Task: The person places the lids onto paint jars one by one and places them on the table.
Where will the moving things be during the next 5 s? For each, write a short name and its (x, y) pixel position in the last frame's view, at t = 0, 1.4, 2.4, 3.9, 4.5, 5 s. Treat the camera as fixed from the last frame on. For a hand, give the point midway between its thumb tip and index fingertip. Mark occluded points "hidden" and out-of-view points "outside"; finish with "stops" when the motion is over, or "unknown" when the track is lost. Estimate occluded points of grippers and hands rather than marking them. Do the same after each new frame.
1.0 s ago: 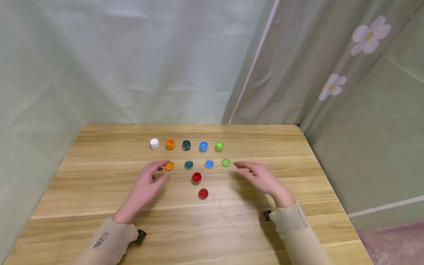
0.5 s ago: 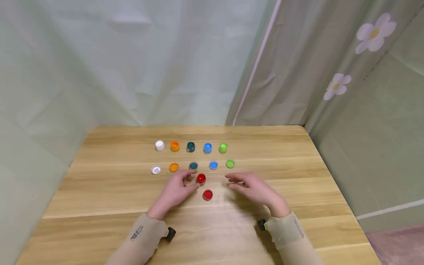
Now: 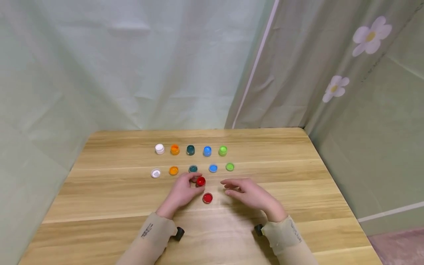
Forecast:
red paint jar: (200, 182) (197, 166) (198, 166) (202, 170) stops
red jar lid: (207, 198) (207, 198) (216, 178) (209, 168) (208, 172) (208, 173)
left hand: (196, 182) (193, 165) (193, 166) (195, 170) stops
right hand: (216, 188) (200, 198) (205, 178) (200, 169) (199, 174) (199, 175)

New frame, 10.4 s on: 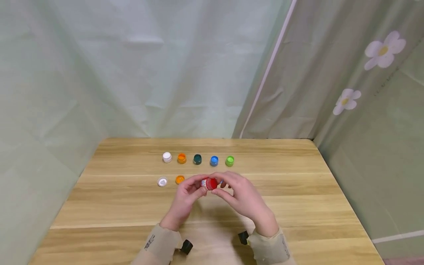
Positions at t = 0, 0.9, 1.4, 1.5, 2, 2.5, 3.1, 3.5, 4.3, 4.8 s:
red paint jar: (205, 183) (207, 184) (207, 184) (207, 184) (206, 183) (190, 178) (138, 187) (129, 190) stops
red jar lid: (212, 184) (214, 182) (213, 182) (212, 181) (211, 179) (192, 174) (136, 184) (128, 187) stops
left hand: (201, 183) (203, 185) (203, 185) (203, 185) (201, 184) (185, 177) (133, 186) (123, 190) (119, 190) (115, 189)
right hand: (203, 186) (205, 185) (205, 185) (205, 186) (203, 180) (207, 177) (219, 180) (225, 181) stops

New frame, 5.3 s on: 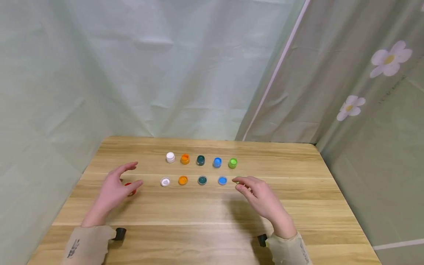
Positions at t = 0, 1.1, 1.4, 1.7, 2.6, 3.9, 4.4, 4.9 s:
white paint jar: (170, 157) (170, 157) (170, 157) (170, 157) (163, 152) (145, 172) (141, 168) (144, 168)
left hand: (132, 172) (158, 156) (161, 157) (163, 158) (156, 153) (140, 171) (137, 167) (139, 167)
right hand: (227, 184) (228, 185) (228, 186) (228, 186) (224, 186) (174, 183) (159, 178) (152, 183)

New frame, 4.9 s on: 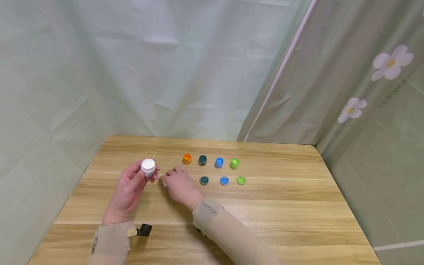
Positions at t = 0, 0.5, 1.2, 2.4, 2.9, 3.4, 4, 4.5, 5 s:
white paint jar: (148, 167) (153, 169) (187, 177) (199, 182) (200, 184) (200, 185) stops
white jar lid: (164, 183) (182, 179) (215, 171) (208, 180) (208, 182) stops
left hand: (143, 167) (147, 167) (180, 176) (193, 182) (195, 183) stops
right hand: (154, 183) (155, 186) (204, 170) (201, 180) (199, 183) (199, 186) (209, 185) (200, 189) (202, 183)

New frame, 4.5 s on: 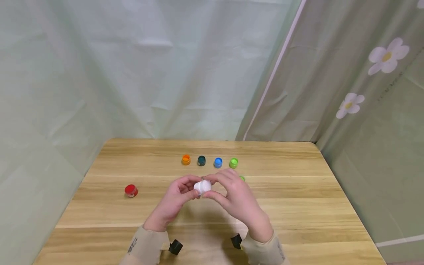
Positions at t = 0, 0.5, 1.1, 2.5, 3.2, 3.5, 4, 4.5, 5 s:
white paint jar: (199, 188) (199, 188) (199, 188) (202, 187) (199, 189) (183, 189) (156, 186) (145, 187) (142, 189)
white jar lid: (206, 186) (205, 185) (206, 186) (208, 184) (202, 186) (182, 186) (153, 185) (142, 184) (139, 187)
left hand: (195, 187) (194, 185) (195, 188) (198, 188) (196, 189) (179, 189) (149, 187) (137, 186) (134, 190)
right hand: (196, 190) (198, 184) (198, 190) (201, 189) (203, 185) (214, 183) (224, 188) (227, 191) (227, 193)

